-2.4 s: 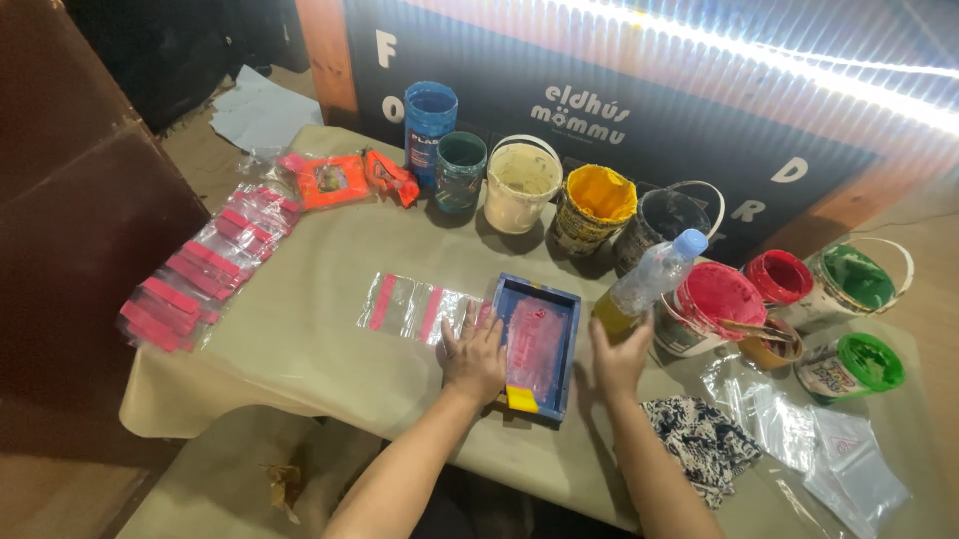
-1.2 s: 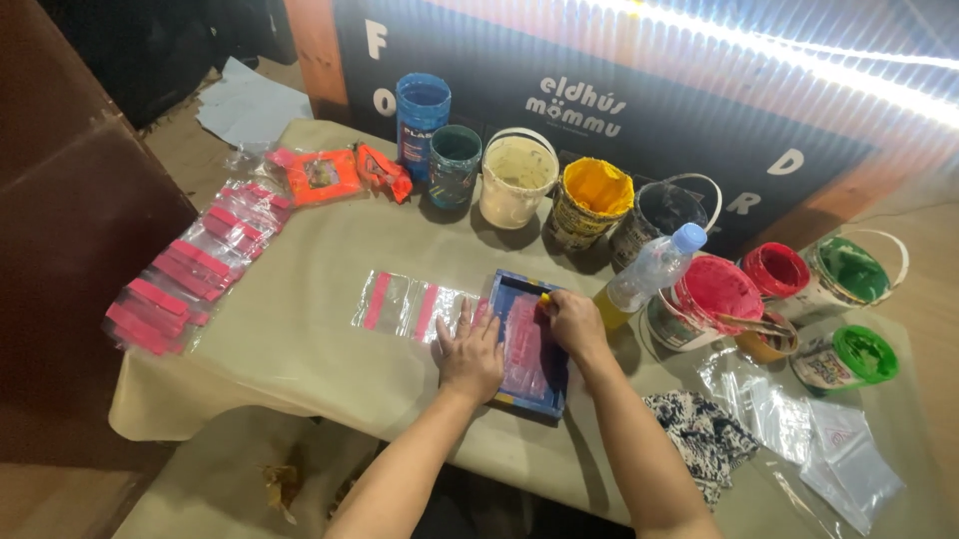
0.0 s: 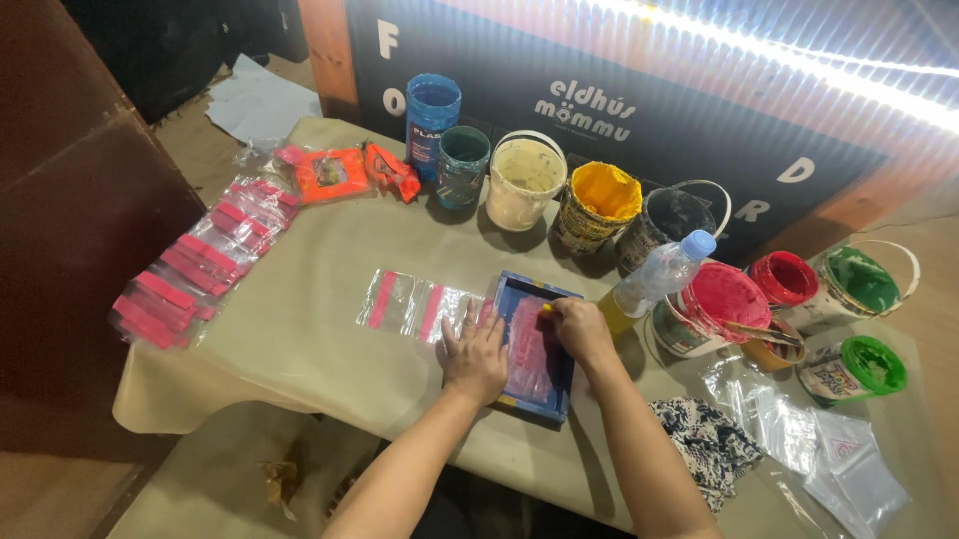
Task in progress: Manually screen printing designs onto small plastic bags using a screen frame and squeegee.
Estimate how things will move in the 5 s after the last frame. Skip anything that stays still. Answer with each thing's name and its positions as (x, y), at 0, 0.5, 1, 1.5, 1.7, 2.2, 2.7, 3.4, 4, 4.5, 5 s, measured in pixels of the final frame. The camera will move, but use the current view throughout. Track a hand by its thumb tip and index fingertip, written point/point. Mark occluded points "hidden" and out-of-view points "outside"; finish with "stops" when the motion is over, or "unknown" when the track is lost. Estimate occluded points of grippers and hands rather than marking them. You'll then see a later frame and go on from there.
small yellow squeegee: (551, 310) (551, 312) (549, 306) (535, 363) (554, 306) (538, 320) (552, 322) (535, 338) (543, 298) (518, 375) (542, 294)
right hand: (549, 314)/(545, 308) (551, 314)/(547, 310) (548, 310)/(547, 316) (532, 376)/(537, 370) (551, 314)/(553, 306) (545, 327)/(540, 327) (547, 329)/(548, 330) (546, 348)/(540, 347) (540, 301)/(539, 300) (529, 385)/(522, 384) (542, 296)/(543, 296)

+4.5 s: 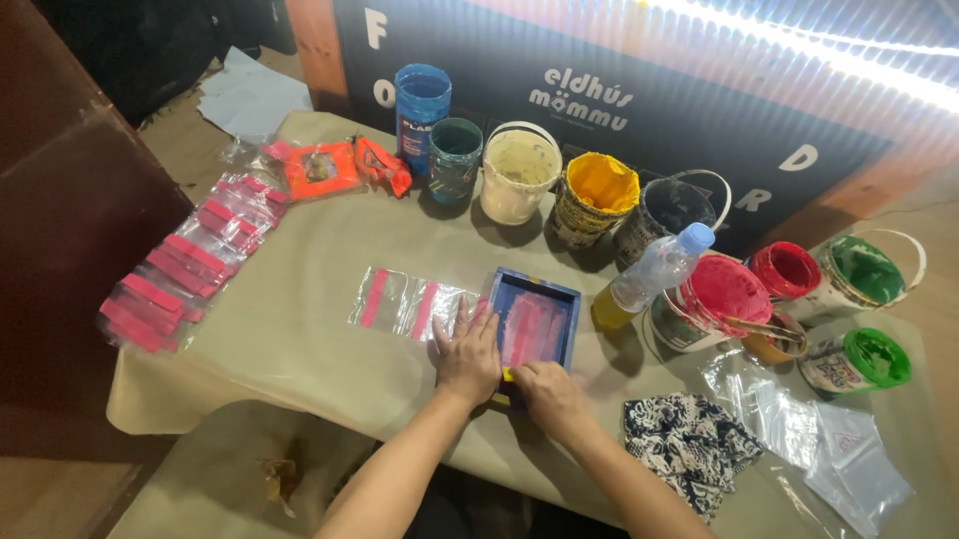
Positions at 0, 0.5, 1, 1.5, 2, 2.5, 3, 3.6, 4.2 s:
small yellow squeegee: (512, 374) (537, 291) (520, 368) (551, 309) (528, 373) (539, 301) (518, 370) (521, 394) (521, 394)
left hand: (491, 342)/(497, 317) (490, 343)/(496, 319) (491, 343)/(497, 318) (491, 343)/(496, 319) (493, 343)/(498, 318) (491, 344)/(497, 319) (493, 343)/(497, 318) (456, 333)/(451, 303) (457, 346)/(454, 327)
right hand: (524, 384)/(517, 383) (537, 293)/(538, 293) (529, 380)/(527, 374) (550, 315)/(550, 315) (530, 382)/(532, 381) (539, 305)/(536, 301) (530, 380)/(523, 378) (541, 395)/(548, 374) (558, 384)/(571, 370)

